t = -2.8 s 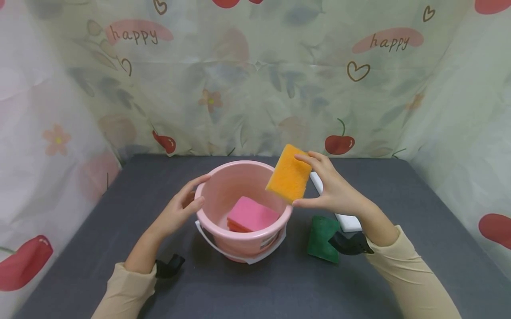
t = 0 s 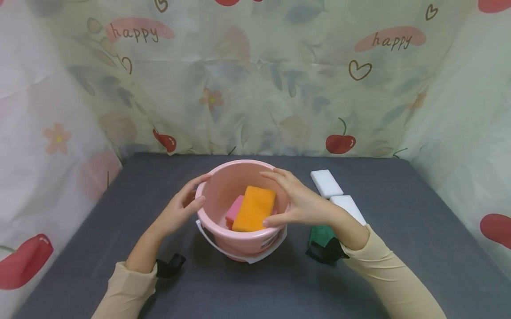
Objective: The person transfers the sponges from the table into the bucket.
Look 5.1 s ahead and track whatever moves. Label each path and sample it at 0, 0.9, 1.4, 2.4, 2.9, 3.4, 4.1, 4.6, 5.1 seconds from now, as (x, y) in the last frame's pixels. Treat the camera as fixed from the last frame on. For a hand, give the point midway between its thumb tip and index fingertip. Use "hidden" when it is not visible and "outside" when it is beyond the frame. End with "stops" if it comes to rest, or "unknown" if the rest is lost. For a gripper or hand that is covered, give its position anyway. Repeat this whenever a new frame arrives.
white sponge: (327, 183) (327, 183) (327, 183) (327, 183) (327, 183) (326, 182) (328, 179) (329, 176) (327, 172)
right hand: (261, 196) (288, 176) (305, 177) (324, 172) (325, 178) (324, 182) (327, 179) (328, 176) (327, 172)

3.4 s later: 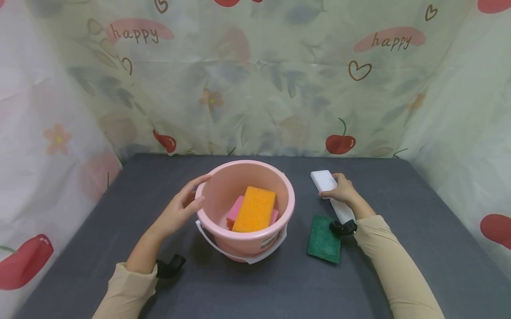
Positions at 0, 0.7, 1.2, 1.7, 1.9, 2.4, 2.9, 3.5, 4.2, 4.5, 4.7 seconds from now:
white sponge: (325, 183) (327, 179) (327, 176) (326, 171) (324, 168) (321, 163) (318, 160) (315, 157) (309, 152) (304, 153) (300, 155)
right hand: (324, 182) (327, 179) (328, 176) (327, 172) (326, 170) (323, 164) (320, 162) (318, 160) (311, 157) (308, 157) (304, 159)

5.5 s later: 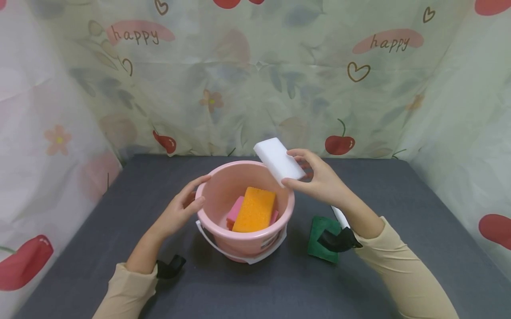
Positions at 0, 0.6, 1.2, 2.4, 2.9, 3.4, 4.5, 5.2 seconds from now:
white sponge: (279, 162) (267, 169) (256, 176) (246, 185) (244, 186) (240, 189) (229, 203) (222, 206)
right hand: (285, 167) (273, 173) (264, 180) (254, 185) (252, 184) (249, 189) (243, 190) (249, 188)

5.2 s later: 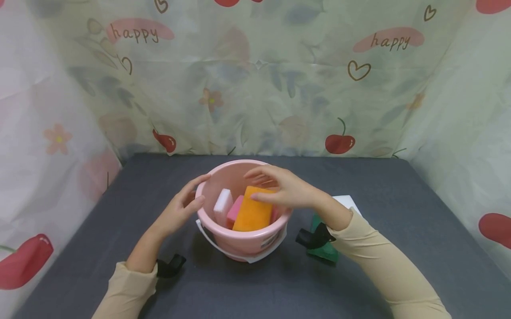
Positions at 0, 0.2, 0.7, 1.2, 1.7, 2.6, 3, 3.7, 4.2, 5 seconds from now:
right hand: (249, 187) (259, 185) (293, 169) (317, 168) (332, 177) (336, 197) (337, 198) (336, 190) (335, 189) (329, 186)

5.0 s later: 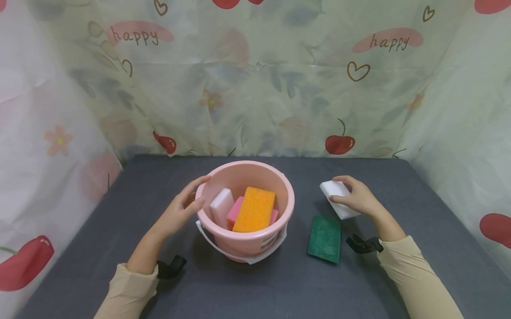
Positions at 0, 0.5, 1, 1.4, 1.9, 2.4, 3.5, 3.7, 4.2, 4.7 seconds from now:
white sponge: (339, 199) (335, 196) (330, 192) (327, 190) (322, 185) (319, 183) (300, 176) (295, 175) (282, 177) (269, 180)
right hand: (329, 187) (325, 184) (321, 180) (318, 177) (315, 174) (312, 172) (294, 167) (289, 167) (276, 169) (264, 172)

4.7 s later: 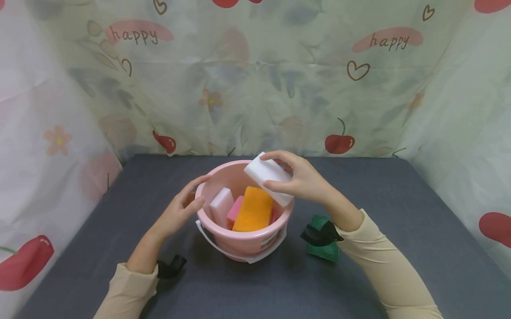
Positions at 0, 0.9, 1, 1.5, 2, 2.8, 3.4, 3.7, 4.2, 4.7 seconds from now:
white sponge: (269, 179) (256, 185) (255, 186) (254, 188) (256, 195) stops
right hand: (264, 171) (252, 178) (251, 179) (249, 181) (253, 180) (291, 177) (307, 194) (313, 201) (317, 209) (321, 219)

